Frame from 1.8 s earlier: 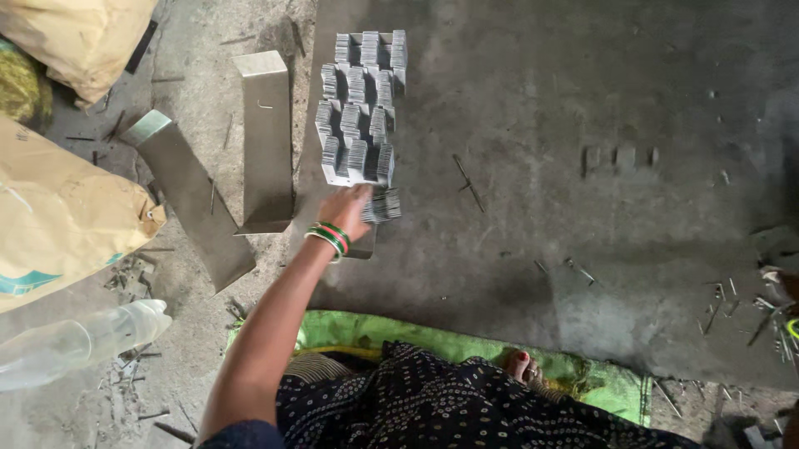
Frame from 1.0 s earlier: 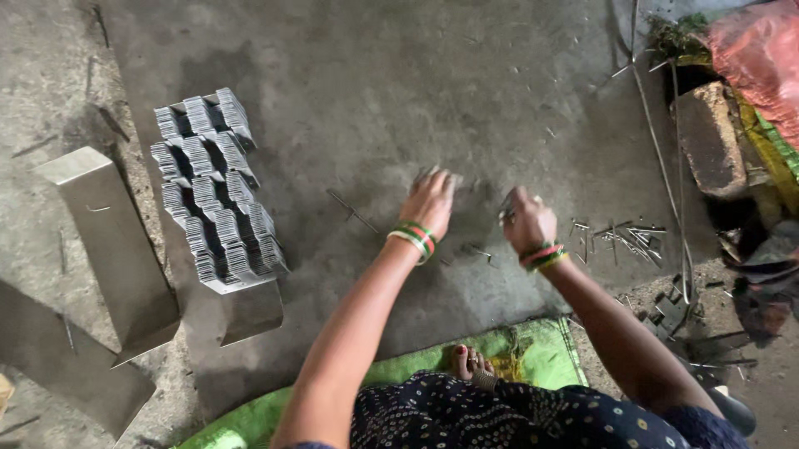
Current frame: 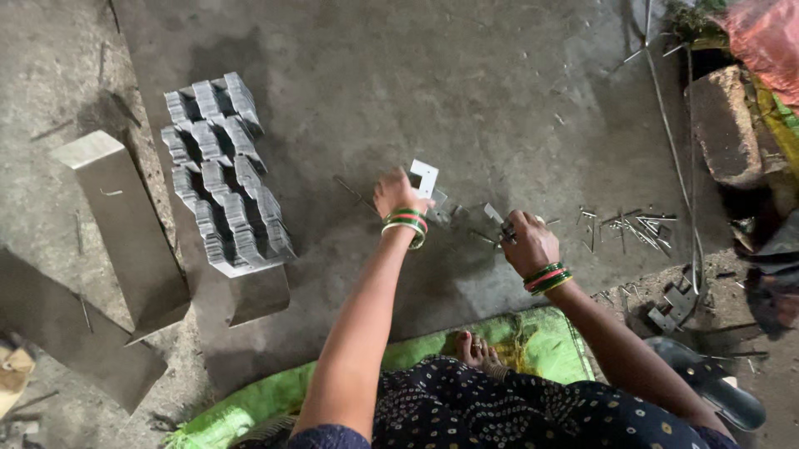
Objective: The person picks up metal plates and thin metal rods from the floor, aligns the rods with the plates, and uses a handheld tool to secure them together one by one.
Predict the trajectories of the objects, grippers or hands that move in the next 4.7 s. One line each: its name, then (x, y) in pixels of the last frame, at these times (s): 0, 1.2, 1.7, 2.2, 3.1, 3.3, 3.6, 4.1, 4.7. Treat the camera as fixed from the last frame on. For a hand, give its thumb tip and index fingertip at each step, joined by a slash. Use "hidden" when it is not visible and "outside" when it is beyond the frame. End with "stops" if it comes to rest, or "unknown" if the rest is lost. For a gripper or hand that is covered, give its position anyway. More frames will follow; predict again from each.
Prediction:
long bent wire tongs: (678, 156) (678, 156) (678, 156) (678, 156) (641, 147) (625, 94) (599, 60) (519, 53) (597, 185)
thick bunch of E-shaped metal plates: (422, 185) (436, 246) (496, 252) (456, 260) (367, 268) stops
left hand: (429, 199)/(401, 175) (362, 243)/(371, 232) (375, 239)/(400, 231) (402, 251)/(423, 246) (378, 265)/(368, 260) stops
right hand: (503, 237)/(512, 224) (410, 249)/(426, 215) (644, 309)/(662, 295) (703, 273)/(708, 271) (651, 243)/(670, 238) (622, 211)/(631, 201) (569, 130)/(594, 119) (508, 128)/(522, 115) (577, 256)/(588, 242)

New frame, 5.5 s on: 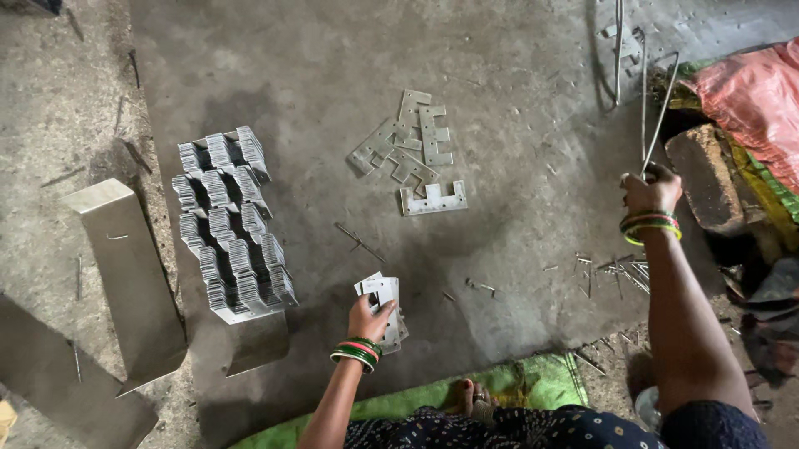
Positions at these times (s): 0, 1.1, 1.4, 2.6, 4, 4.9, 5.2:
long bent wire tongs: (652, 131) (596, 116) (510, 146) (463, 194) (585, 246) stops
thick bunch of E-shaped metal plates: (382, 312) (383, 307) (388, 304) (388, 303) (417, 330) (365, 322) (368, 321)
E-shaped metal plate: hidden (502, 42) (429, 82) (416, 182) stops
left hand: (393, 302)/(382, 293) (394, 299)/(383, 297) (398, 297)/(386, 291) (398, 295)/(385, 292) (416, 311)/(406, 303) (320, 302)/(344, 293) (326, 310)/(354, 297)
right hand: (629, 178)/(640, 167) (586, 184)/(599, 162) (530, 222)/(535, 200) (496, 258)/(502, 243) (448, 275)/(446, 251) (388, 250)/(356, 244) (396, 214)/(372, 191)

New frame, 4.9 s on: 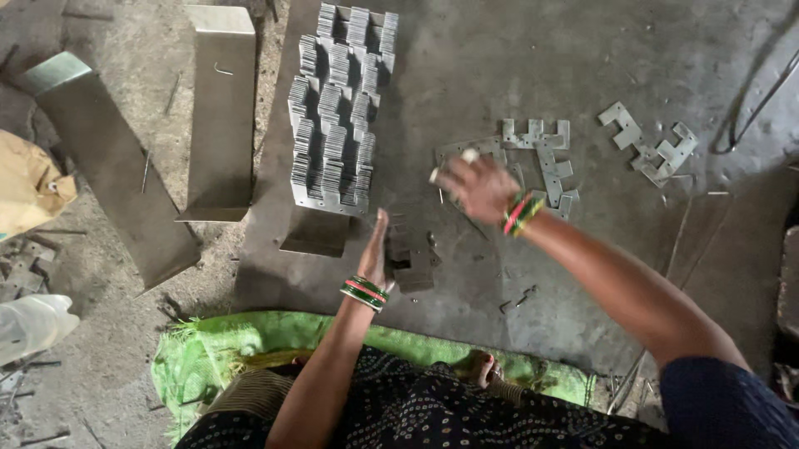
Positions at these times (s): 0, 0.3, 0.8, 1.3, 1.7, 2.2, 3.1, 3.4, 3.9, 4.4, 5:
thick bunch of E-shaped metal plates: (409, 253) (413, 253) (412, 249) (423, 244) (434, 256) (441, 271) (443, 260) (429, 267) (437, 261) (452, 267) (452, 264)
E-shaped metal plate: (563, 171) (563, 171) (549, 188) (537, 202) (530, 211) hidden hidden hidden hidden hidden hidden
E-shaped metal plate: (557, 177) (557, 177) (557, 177) (557, 177) (557, 177) (559, 153) hidden hidden hidden hidden hidden
E-shaped metal plate: hidden hidden hidden hidden hidden hidden (620, 198) (620, 198) (620, 198) (604, 191) (559, 217)
small dark magnet block: hidden hidden hidden (479, 182) hidden hidden (496, 212) (507, 216) (525, 223) (605, 202) (568, 223)
left hand: (378, 215)/(398, 217) (382, 225)/(405, 225) (378, 231)/(385, 225) (396, 222)/(422, 228) (425, 231)/(435, 234) (442, 258)/(444, 253) (418, 233)/(442, 236) (400, 244)/(418, 252) (429, 248)/(429, 247) (449, 262)/(433, 252) (442, 254)/(436, 248)
right hand: (464, 193)/(437, 174) (482, 161)/(469, 127) (490, 195)/(478, 165) (482, 208)/(483, 167) (538, 214)/(527, 193) (542, 182)/(547, 162) (487, 220)/(502, 186) (519, 158)/(522, 134) (513, 231)/(524, 214) (605, 213)/(616, 191) (559, 237)/(579, 211)

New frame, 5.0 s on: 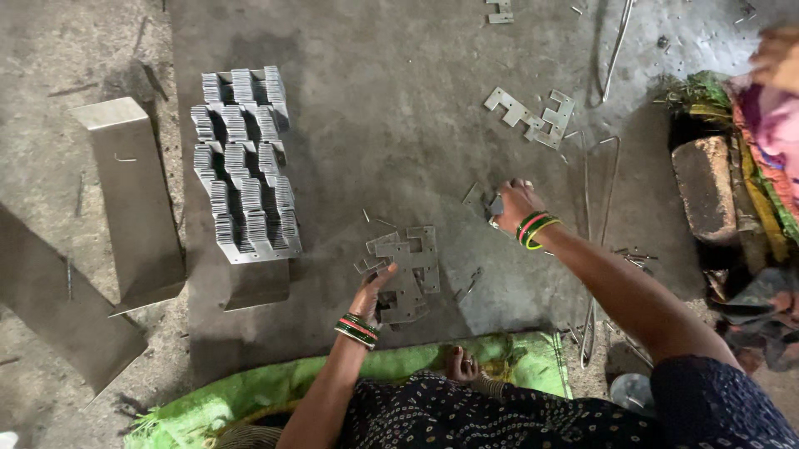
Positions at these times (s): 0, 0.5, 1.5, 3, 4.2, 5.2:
thick bunch of E-shaped metal plates: (403, 274) (401, 274) (353, 272) (417, 261) (435, 264) (345, 246)
E-shaped metal plate: (484, 203) (427, 255) hidden hidden hidden hidden
small dark magnet block: (497, 206) (478, 218) (438, 243) hidden hidden hidden
left hand: (389, 269)/(386, 263) (373, 259)/(379, 263) (361, 272)/(351, 254) (395, 249)/(390, 233) (379, 254)/(390, 237) (338, 266)/(335, 236)
right hand: (493, 220)/(503, 192) (468, 247)/(451, 235) (441, 254)/(438, 233) (440, 280)/(444, 251) (445, 281)/(456, 243) (567, 257)/(607, 238)

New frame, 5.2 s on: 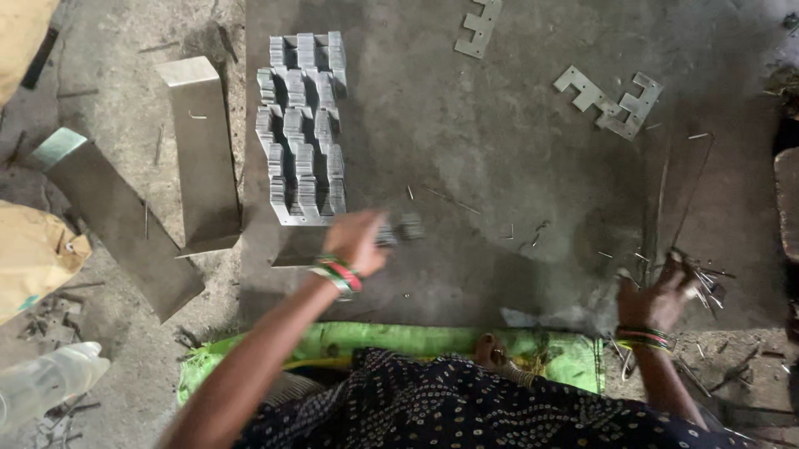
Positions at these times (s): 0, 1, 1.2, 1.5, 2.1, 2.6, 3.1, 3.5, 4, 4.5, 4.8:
long bent wire tongs: (665, 237) (619, 157) (645, 61) (571, 58) (570, 163) (572, 190) (627, 201) (615, 209) stops
thick bunch of E-shaped metal plates: (393, 231) (307, 233) (311, 235) (312, 234) (297, 236) stops
thin bunch of E-shaped metal plates: hidden hidden hidden hidden (452, 168) (466, 166) (474, 172) (453, 205) (461, 226) (434, 228) (440, 232)
E-shaped metal plate: (478, 27) (478, 27) (478, 27) (478, 27) (478, 27) (527, 135) (522, 172) (515, 172) (487, 182) hidden hidden
E-shaped metal plate: hidden outside outside outside (545, 26) (510, 104) (508, 135) stops
small dark magnet block: hidden hidden hidden hidden hidden hidden hidden hidden (514, 185) (511, 234) (500, 191)
left hand: (382, 251)/(383, 222) (305, 261)/(301, 197) (304, 265)/(304, 200) (304, 263)/(305, 199) (378, 231)/(363, 185) (468, 199)/(443, 143) (464, 195)/(450, 168) (457, 213)/(444, 201) (461, 228)/(455, 215) (443, 222)/(429, 210) (445, 225)/(444, 218)
right hand: (622, 273)/(671, 258) (596, 216)/(605, 207) (598, 110)/(620, 99) (540, 121)/(549, 118) (563, 232)/(571, 213) (582, 263)/(583, 245) (587, 244)/(603, 215) (515, 185)/(537, 156) (497, 203)/(495, 189) (507, 251)/(505, 246) (491, 211)/(497, 185)

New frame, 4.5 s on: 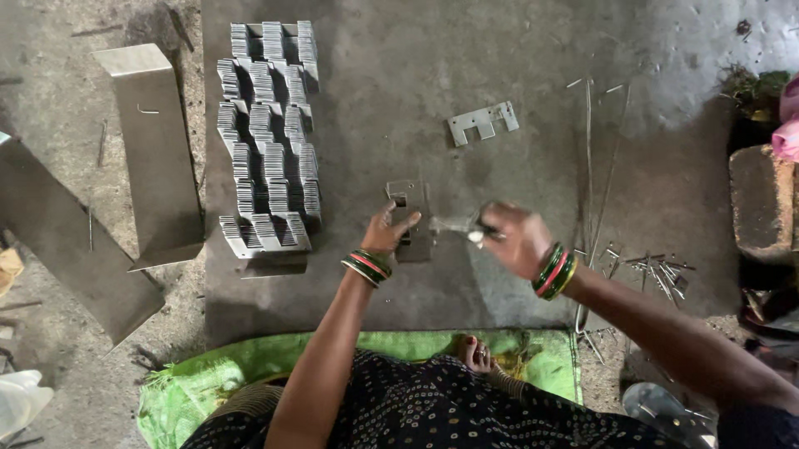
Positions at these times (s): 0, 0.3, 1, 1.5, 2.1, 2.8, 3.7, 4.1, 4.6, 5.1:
thin bunch of E-shaped metal plates: (409, 221) (416, 226) (346, 228) (366, 224) (422, 256) (259, 245) (254, 265) (261, 235) (266, 217) (275, 213)
small dark magnet block: (488, 226) (476, 181) (508, 227) (526, 256) hidden hidden hidden hidden hidden hidden
left hand: (419, 214)/(403, 200) (420, 219)/(419, 210) (353, 225)/(333, 210) (377, 222)/(362, 204) (434, 250)/(419, 226) (259, 262)/(258, 227) (255, 279)/(203, 215) (265, 258)/(204, 207) (260, 231)/(186, 184) (231, 180)/(199, 158)
right hand: (484, 244)/(482, 238) (468, 202)/(473, 175) (427, 139)/(414, 127) (531, 246)/(518, 238) (476, 234)/(453, 205) (421, 233)/(414, 207) (312, 265)/(313, 214) (305, 246)/(326, 187) (274, 240)/(300, 177) (303, 178)/(340, 135)

